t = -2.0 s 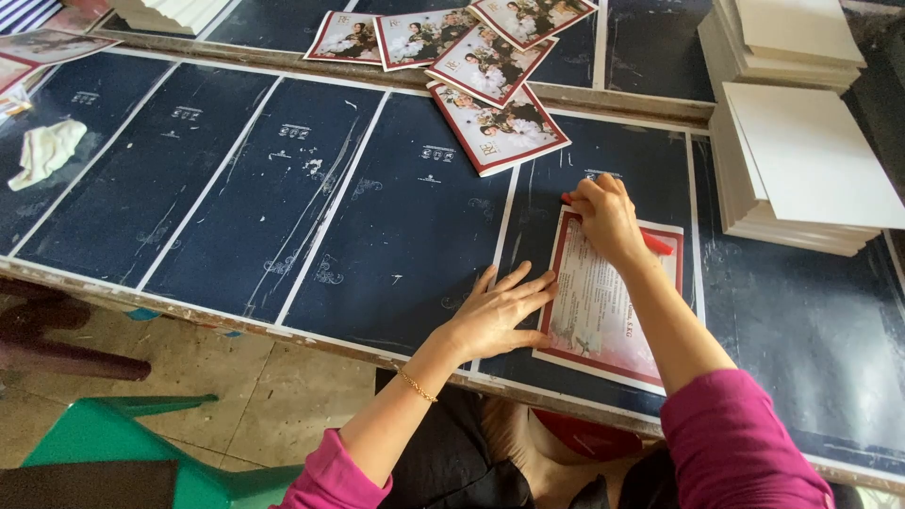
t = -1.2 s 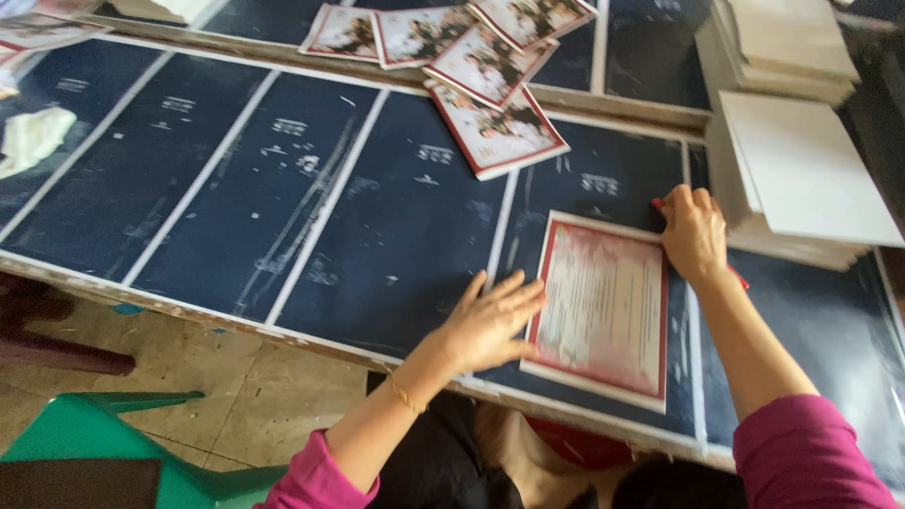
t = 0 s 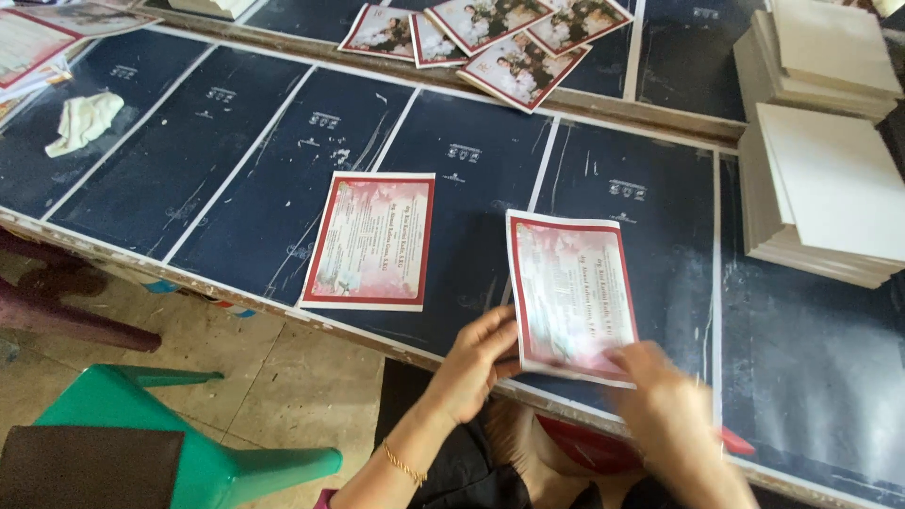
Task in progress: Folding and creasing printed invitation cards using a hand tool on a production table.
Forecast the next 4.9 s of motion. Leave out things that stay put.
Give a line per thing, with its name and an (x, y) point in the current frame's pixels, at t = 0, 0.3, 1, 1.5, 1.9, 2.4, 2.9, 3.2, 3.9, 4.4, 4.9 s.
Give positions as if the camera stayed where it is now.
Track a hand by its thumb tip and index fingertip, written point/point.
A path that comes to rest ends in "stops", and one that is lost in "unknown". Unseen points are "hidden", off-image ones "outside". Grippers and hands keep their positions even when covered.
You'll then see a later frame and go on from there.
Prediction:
red pen-like creasing tool: (693, 424) (612, 408) (863, 419) outside (849, 272) (693, 366) (703, 395) (702, 397) (679, 368) (741, 443) (650, 341)
red-bordered invitation card: (573, 298) (601, 300) (656, 316) (666, 310) (669, 311) (728, 343) (696, 333) (661, 327) (648, 326) (698, 319) (601, 298)
white cardboard insert: (834, 181) (834, 181) (834, 181) (839, 186) (769, 213) (627, 269) (589, 295) (576, 307) (576, 309) (599, 305) hidden
left hand: (520, 326)/(536, 313) (551, 352)/(561, 327) (490, 346)/(496, 314) (497, 339)/(510, 310) (510, 326)/(516, 298) (530, 325)/(532, 295) (509, 334)/(520, 288) (505, 339)/(522, 284) (512, 363)/(524, 308) (538, 354)/(544, 306) (537, 345)/(543, 270)
right hand: (606, 372)/(609, 358) (567, 383)/(560, 376) (854, 412)/(841, 445) (880, 229)/outside unknown

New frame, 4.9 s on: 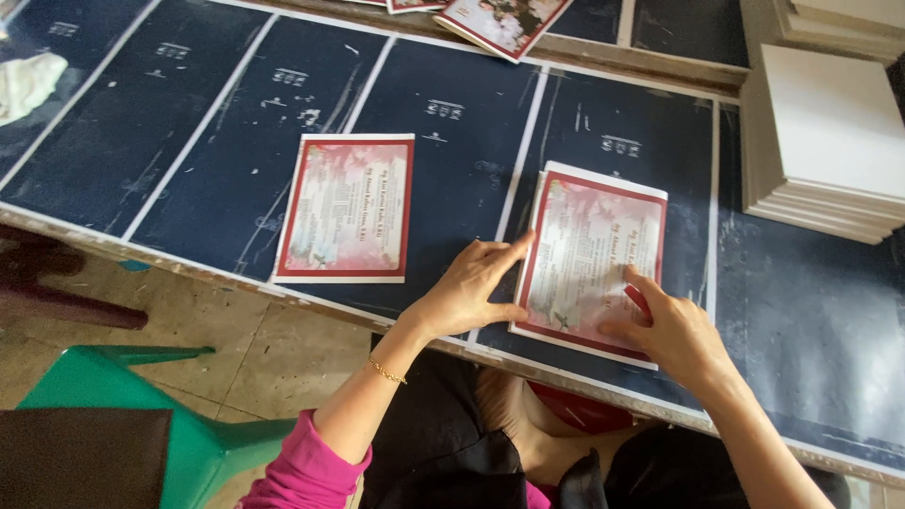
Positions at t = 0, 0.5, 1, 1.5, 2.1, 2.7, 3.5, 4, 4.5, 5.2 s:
red pen-like creasing tool: (643, 305) (641, 300) (690, 360) (624, 205) (653, 272) (602, 374) (688, 231) (688, 255) (688, 274) (735, 273)
red-bordered invitation card: (593, 264) (592, 260) (592, 259) (590, 268) (592, 267) (656, 287) (351, 198) stops
red-bordered invitation card: outside outside outside outside outside outside outside outside outside (458, 37)
left hand: (526, 313)/(532, 234) (522, 321)/(539, 247) (520, 318)/(531, 273) (518, 320)/(530, 278) (522, 311)/(535, 272) (575, 290)/(574, 248) (342, 180)/(290, 89) (376, 19)/outside (391, 14)/(399, 9) (401, 28)/(397, 9)
right hand: (603, 325)/(614, 270) (599, 322)/(621, 276) (603, 337)/(626, 317) (583, 181)/(583, 186) (610, 256)/(624, 270) (573, 365)/(554, 342) (679, 225)/(698, 227) unknown

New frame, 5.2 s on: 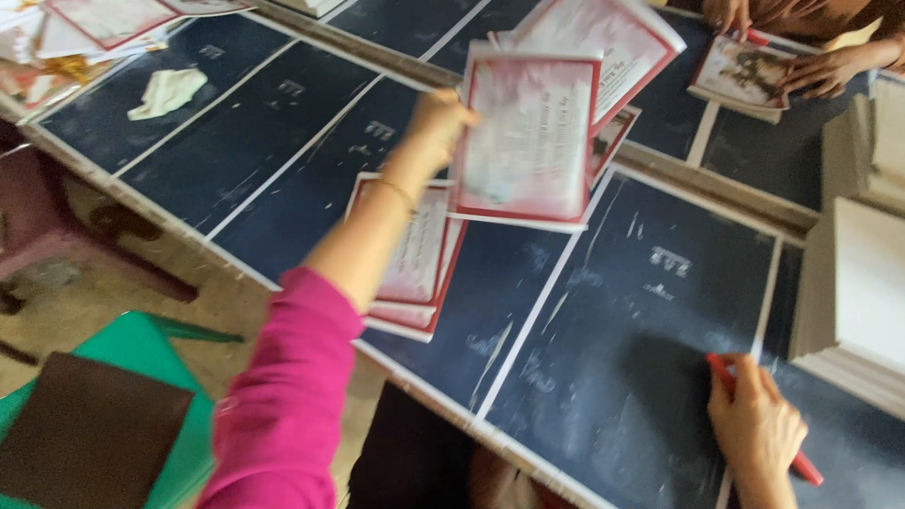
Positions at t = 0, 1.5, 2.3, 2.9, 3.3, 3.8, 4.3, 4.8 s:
red pen-like creasing tool: (764, 418) (594, 499) outside outside outside outside outside (772, 500)
red-bordered invitation card: (526, 139) (612, 392) (667, 436) (701, 450) (754, 474) (752, 463) (704, 436) (706, 437)
white cardboard insert: (874, 283) (874, 283) (874, 283) outside (662, 363) (641, 392) (628, 400) (630, 402)
left hand: (478, 127)/(478, 112) (542, 445)/(562, 403) (504, 408)/(520, 384) (539, 438)/(555, 410) (569, 410)/(572, 365) (555, 396)/(575, 358) (563, 442)/(580, 375) (563, 437)/(582, 376)
right hand: (713, 376)/(727, 366) (575, 479)/(574, 489) (901, 495)/outside outside (738, 475)/(759, 476) (677, 500)/(696, 495) (679, 499)/(690, 470) (730, 499)/(738, 465)

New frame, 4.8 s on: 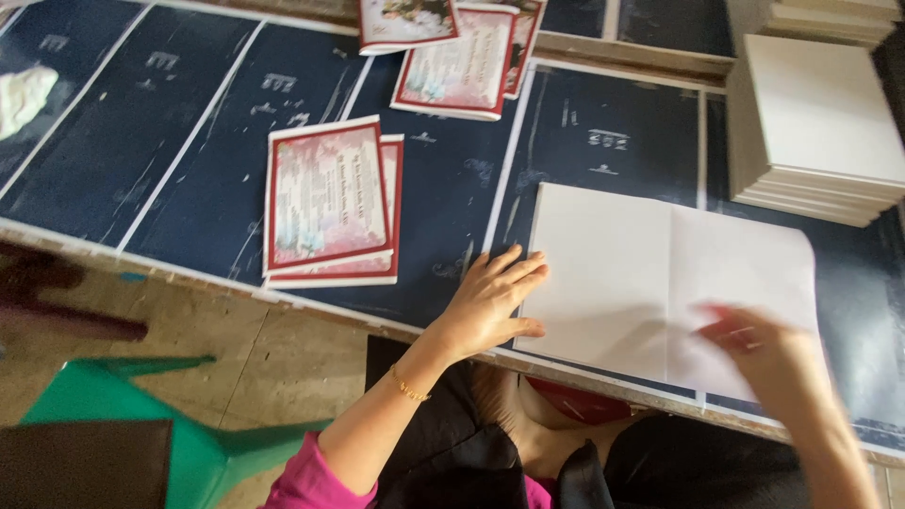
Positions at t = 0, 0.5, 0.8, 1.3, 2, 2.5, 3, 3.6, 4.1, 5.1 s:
red pen-like creasing tool: (735, 328) (757, 413) (657, 324) (655, 324) (629, 216) (699, 251) (629, 382) (721, 286) (734, 291) (580, 413)
red-bordered invitation card: (670, 290) (687, 289) (598, 271) (598, 271) (591, 278) (596, 278) (610, 260) (340, 207) stops
red-bordered invitation card: (455, 64) (455, 64) (455, 64) (455, 64) (455, 64) (455, 64) (455, 64) (455, 64) (456, 44) (596, 322)
left hand: (543, 330)/(547, 269) (547, 335)/(546, 270) (517, 288)/(537, 264) (529, 336)/(540, 273) (531, 336)/(539, 276) (531, 335)/(538, 274) (554, 284)/(526, 234) (385, 147)/(385, 120) (479, 80)/(485, 81) (475, 377)/(491, 367)
right hand: (700, 339)/(702, 309) (723, 312)/(708, 287) (615, 345)/(636, 294) (616, 347)/(634, 301) (594, 187)/(591, 189) (643, 212)/(653, 226) (593, 361)/(590, 363) (710, 276)/(724, 289) (720, 290)/(739, 286) (539, 398)/(546, 403)

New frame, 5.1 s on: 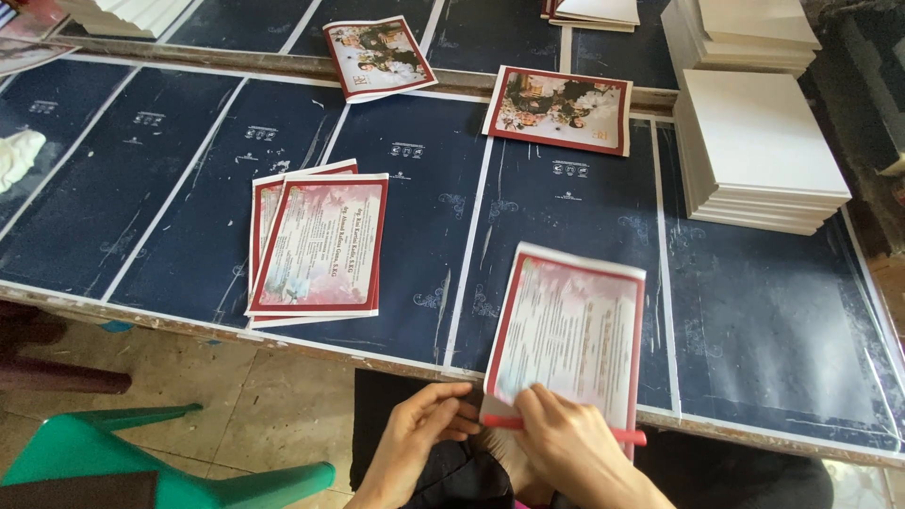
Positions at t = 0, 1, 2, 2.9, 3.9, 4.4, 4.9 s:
red pen-like creasing tool: (563, 430) (828, 441) (827, 247) (697, 359) (858, 384) (603, 327) (602, 329)
red-bordered invitation card: (568, 339) (635, 302) (635, 291) (671, 304) (656, 296) (565, 290) (563, 289)
white cardboard insert: (764, 131) (764, 131) (721, 122) (572, 285) (568, 294) hidden hidden
left hand: (458, 400)/(474, 390) (488, 340)/(491, 314) (511, 296)/(515, 261) (504, 328)/(505, 293) (518, 351)/(518, 297) (506, 339)/(507, 308) (509, 348)/(509, 301)
right hand: (523, 417)/(530, 422) (794, 407)/(780, 417) (774, 217)/(804, 187) (625, 351)/(644, 337) (806, 292)/(834, 338) (574, 357)/(582, 294) (572, 356)/(581, 296)

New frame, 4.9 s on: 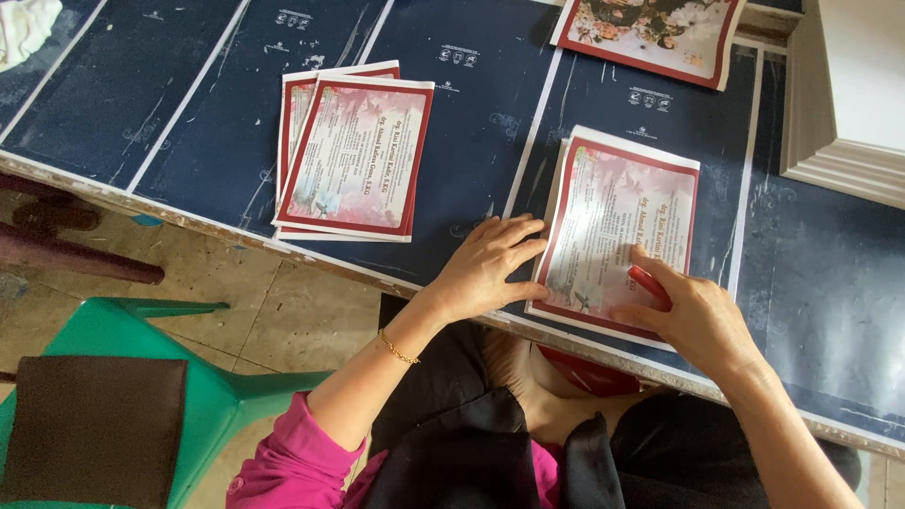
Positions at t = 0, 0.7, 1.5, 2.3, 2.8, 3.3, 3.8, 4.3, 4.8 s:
red pen-like creasing tool: (653, 287) (651, 283) (657, 163) (704, 160) (703, 112) (766, 240) (623, 338) (861, 385) outside
red-bordered invitation card: (617, 238) (615, 233) (612, 239) (605, 215) (467, 175) (367, 158) stops
red-bordered invitation card: (649, 28) (649, 28) (649, 28) (649, 28) (650, 23) (672, 109) (628, 234) (634, 240) (641, 256)
left hand: (545, 294)/(552, 244) (546, 298)/(553, 225) (546, 293)/(556, 241) (564, 261)/(562, 191) (410, 170)/(416, 120) (444, 188)/(451, 158) (561, 285)/(562, 239) (480, 270)/(483, 214) (484, 281)/(504, 253)
right hand: (615, 311)/(634, 248) (610, 313)/(634, 257) (610, 144)/(619, 150) (675, 125)/(687, 126) (647, 92)/(680, 88) (748, 197)/(737, 221) (573, 325)/(574, 301) (826, 358)/(818, 379) outside

